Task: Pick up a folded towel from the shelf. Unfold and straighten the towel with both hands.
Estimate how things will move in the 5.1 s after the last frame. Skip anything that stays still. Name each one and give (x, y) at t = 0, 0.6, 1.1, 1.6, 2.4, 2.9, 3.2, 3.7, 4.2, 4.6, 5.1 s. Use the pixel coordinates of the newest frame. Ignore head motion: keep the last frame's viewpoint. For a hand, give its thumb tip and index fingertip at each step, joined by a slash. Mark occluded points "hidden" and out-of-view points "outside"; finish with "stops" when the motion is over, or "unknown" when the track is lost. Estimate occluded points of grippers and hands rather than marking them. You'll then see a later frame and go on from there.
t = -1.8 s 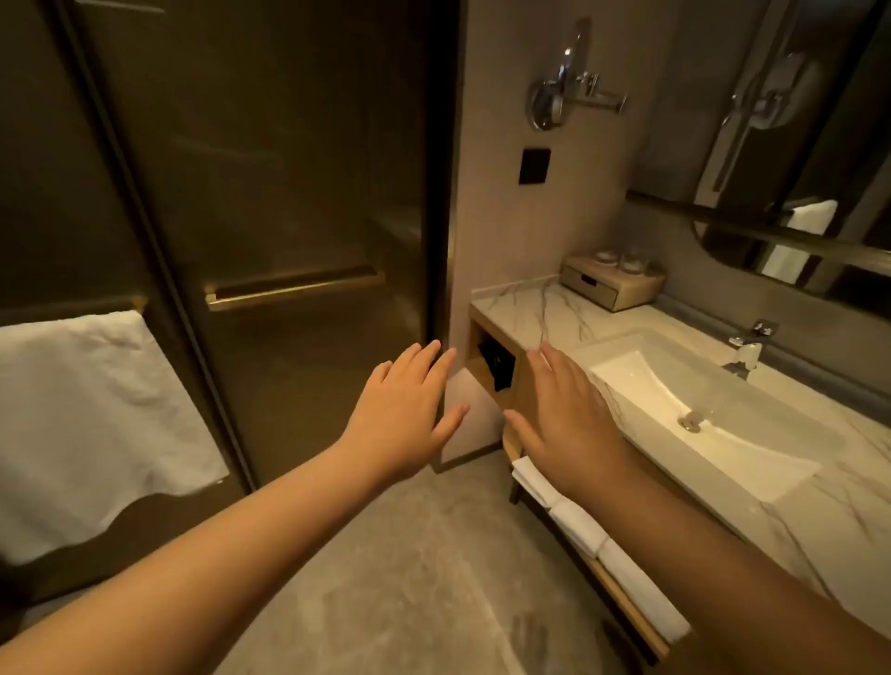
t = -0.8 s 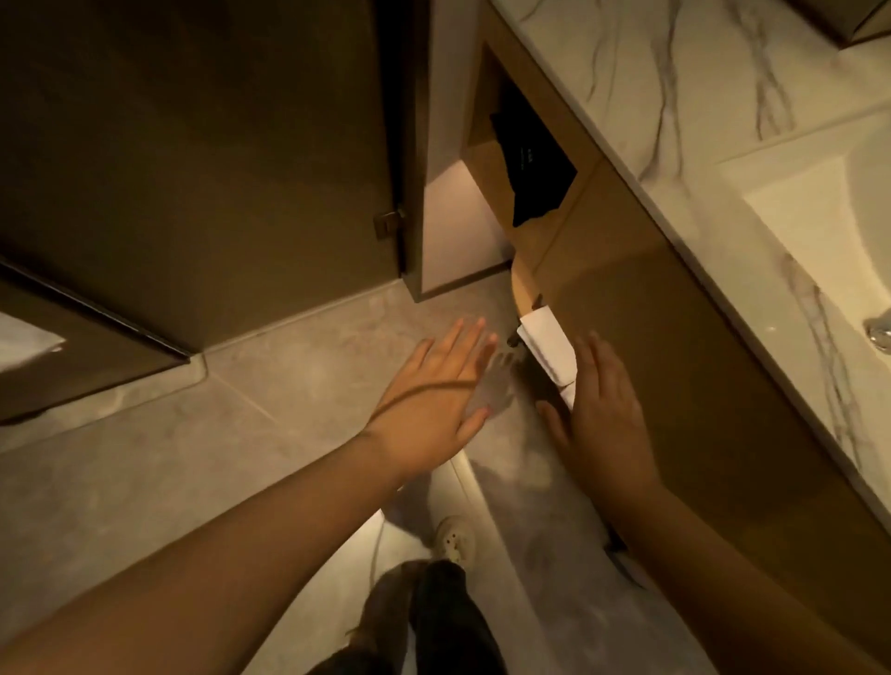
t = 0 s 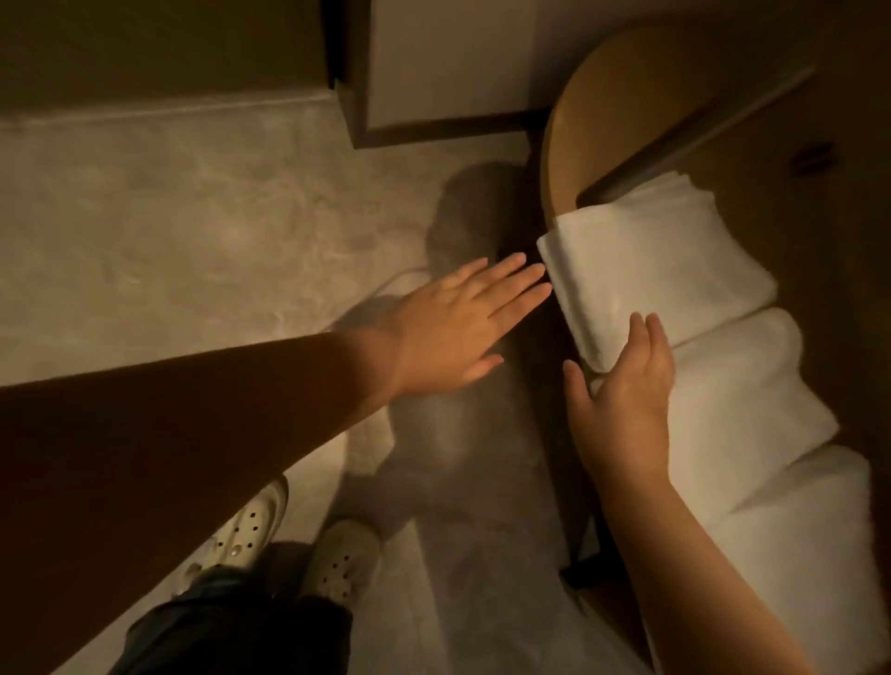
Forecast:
white towel: (654, 267) (654, 267) (634, 281) (580, 287) hidden hidden hidden hidden hidden hidden hidden
left hand: (506, 348)/(544, 272) (541, 319)/(591, 272) (553, 286)/(590, 264) (518, 311)/(533, 271) unknown
right hand: (569, 356)/(637, 309) (569, 370)/(611, 309) (600, 366)/(612, 318) (564, 356)/(596, 305) unknown

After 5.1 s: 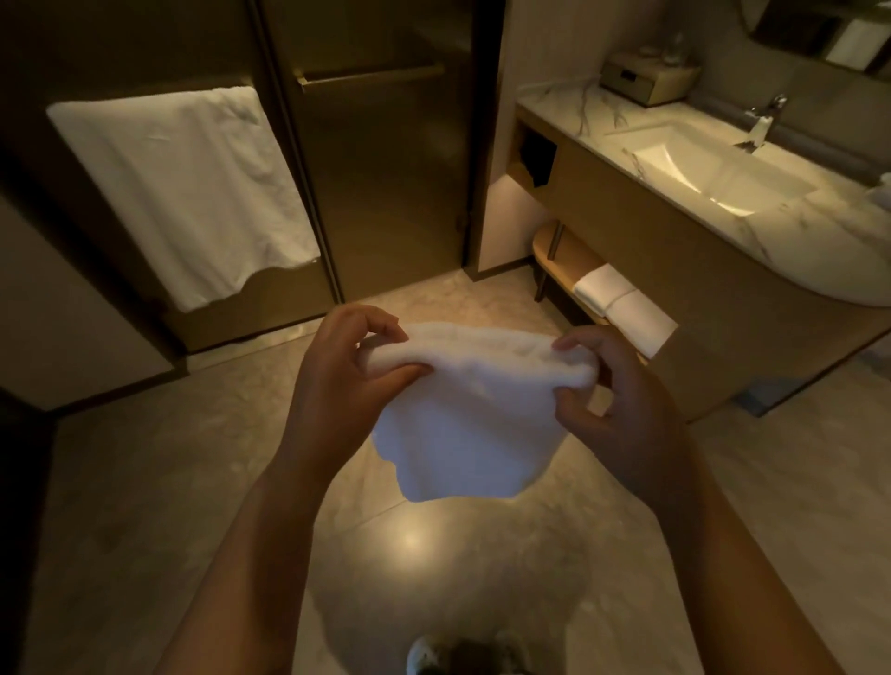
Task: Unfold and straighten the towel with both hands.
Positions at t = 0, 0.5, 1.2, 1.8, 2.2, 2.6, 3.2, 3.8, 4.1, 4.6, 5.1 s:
white towel: (471, 409) (503, 420) (544, 442) (512, 432) (500, 449) (533, 454) (536, 452) (552, 412) (522, 419) (535, 391) (523, 392)
left hand: (424, 361)/(404, 338) (459, 358)/(447, 343) (469, 330)/(453, 300) (539, 356)/(515, 316) (473, 365)/(458, 330) (510, 347)/(519, 333) (519, 346)/(520, 332) (500, 342)/(492, 329) (522, 341)/(517, 328) (487, 350)/(482, 337) (495, 339)/(493, 324)
right hand: (553, 389)/(553, 348) (599, 399)/(590, 373) (597, 381)/(600, 365) (541, 390)/(536, 368) (512, 366)/(507, 356) (549, 361)/(543, 339) (570, 327)/(561, 299) (615, 311)/(621, 276) (552, 356)/(547, 321) (569, 322)/(560, 294) (555, 305)/(537, 287)

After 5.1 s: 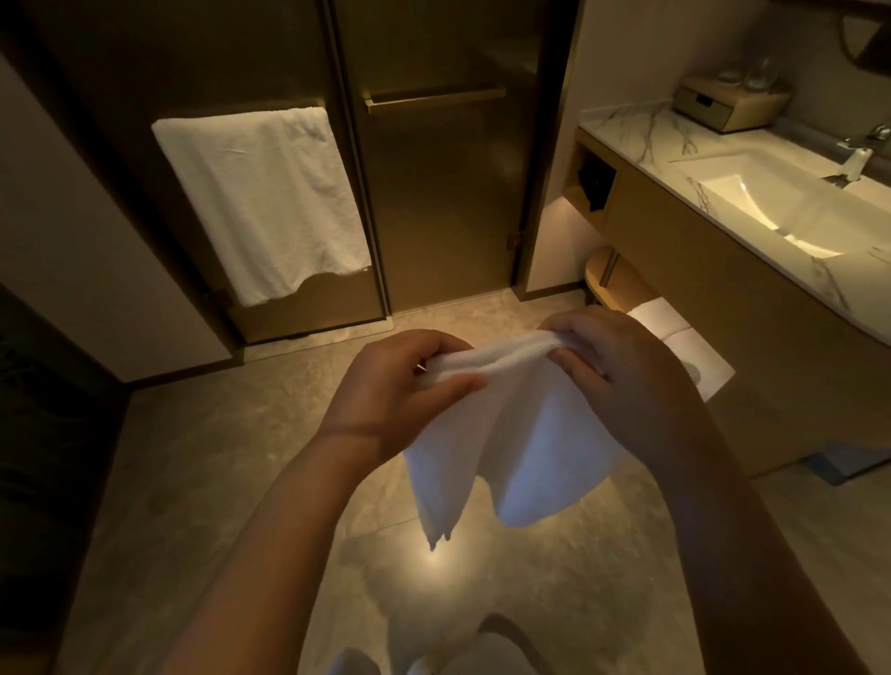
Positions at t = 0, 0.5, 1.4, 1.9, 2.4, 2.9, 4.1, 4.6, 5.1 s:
white towel: (504, 431) (497, 439) (495, 454) (493, 459) (488, 463) (500, 451) (509, 422) (475, 473) (480, 481)
left hand: (480, 375)/(478, 359) (499, 373)/(494, 349) (472, 355)/(517, 341) (471, 368)/(509, 339) (481, 366)/(514, 331) (510, 351)/(516, 329) (425, 313)/(440, 316) (487, 358)/(508, 363) (475, 359)/(495, 346)
right hand: (549, 346)/(535, 325) (527, 352)/(525, 328) (520, 378)/(517, 344) (511, 385)/(509, 359) (483, 408)/(509, 348) (513, 375)/(517, 353) (650, 380)/(648, 357) (517, 394)/(512, 361) (501, 381)/(496, 378)

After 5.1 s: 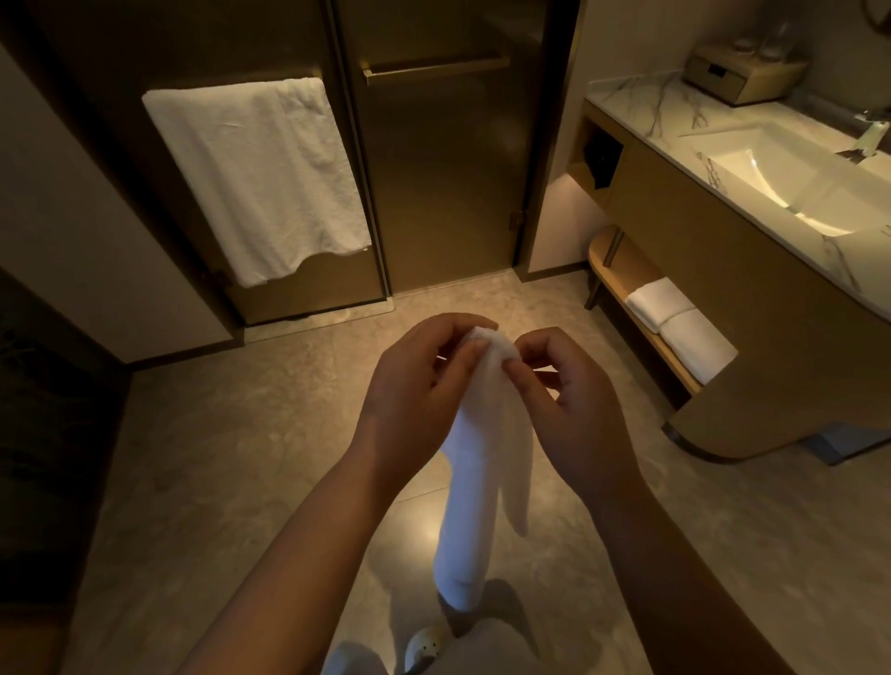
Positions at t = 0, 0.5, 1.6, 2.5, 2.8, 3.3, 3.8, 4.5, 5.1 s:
white towel: (483, 459) (526, 442) (520, 430) (539, 427) (517, 434) (539, 430) (497, 463) (529, 433) (468, 474)
left hand: (479, 336)/(500, 322) (532, 354)/(534, 326) (519, 339)/(527, 338) (505, 346)/(515, 357) (531, 349)/(536, 356) (466, 369)/(482, 369) (508, 360)/(518, 351) (474, 363)/(493, 359) (488, 361)/(504, 340)
right hand: (505, 359)/(500, 356) (551, 324)/(540, 321) (549, 345)/(558, 311) (618, 324)/(609, 311) (564, 348)/(555, 336) (604, 319)/(593, 305) (528, 356)/(523, 348) (585, 335)/(574, 325) (521, 354)/(514, 348)

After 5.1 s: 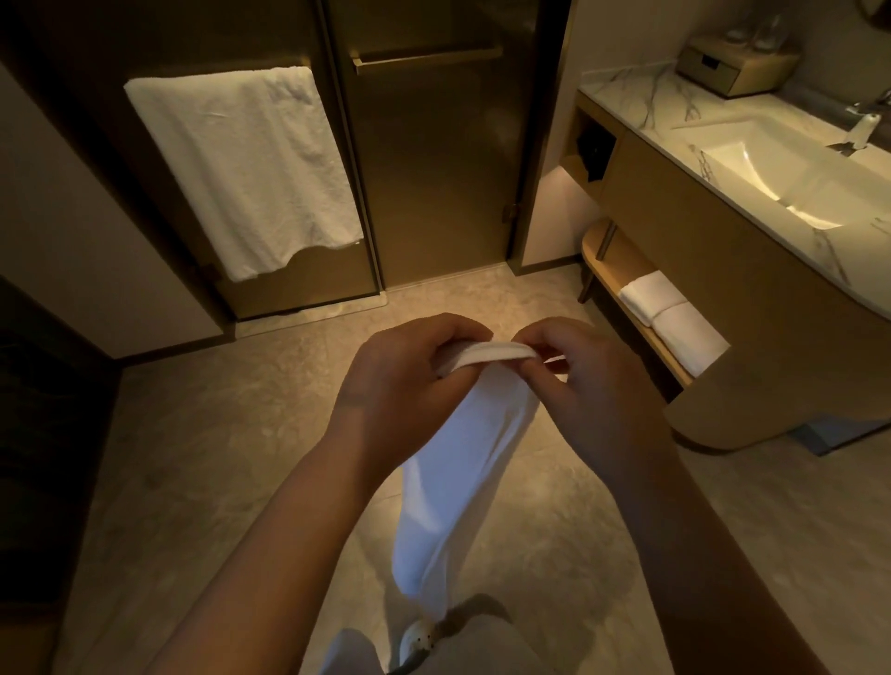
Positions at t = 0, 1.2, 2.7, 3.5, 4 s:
white towel: (457, 470) (485, 481) (507, 468) (560, 451) (533, 370)
left hand: (477, 356)/(493, 334) (507, 359)/(523, 344) (427, 354)/(434, 360) (447, 355)/(453, 360) (452, 284)/(454, 290)
right hand: (511, 348)/(504, 343) (522, 340)/(525, 329) (616, 373)/(617, 364) (684, 378)/(680, 370) (632, 304)/(627, 304)

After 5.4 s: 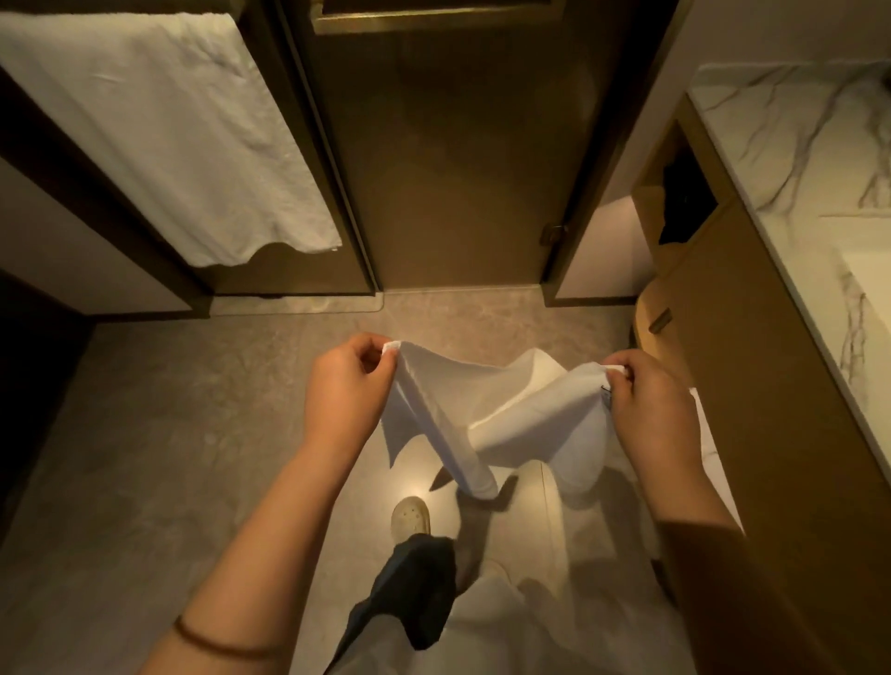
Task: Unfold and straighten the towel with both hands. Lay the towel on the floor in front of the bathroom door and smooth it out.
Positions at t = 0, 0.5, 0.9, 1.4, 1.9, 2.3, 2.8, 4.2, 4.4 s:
white towel: (494, 418) (454, 284) (463, 225) (473, 252) (461, 333) (463, 341) stops
left hand: (392, 342)/(398, 341) (383, 230)/(388, 234) (398, 188)/(403, 189) (421, 226)/(424, 224) (426, 314)/(429, 313) (426, 346)/(428, 346) (440, 346)/(436, 345) stops
right hand: (612, 364)/(606, 359) (555, 260)/(551, 256) unknown

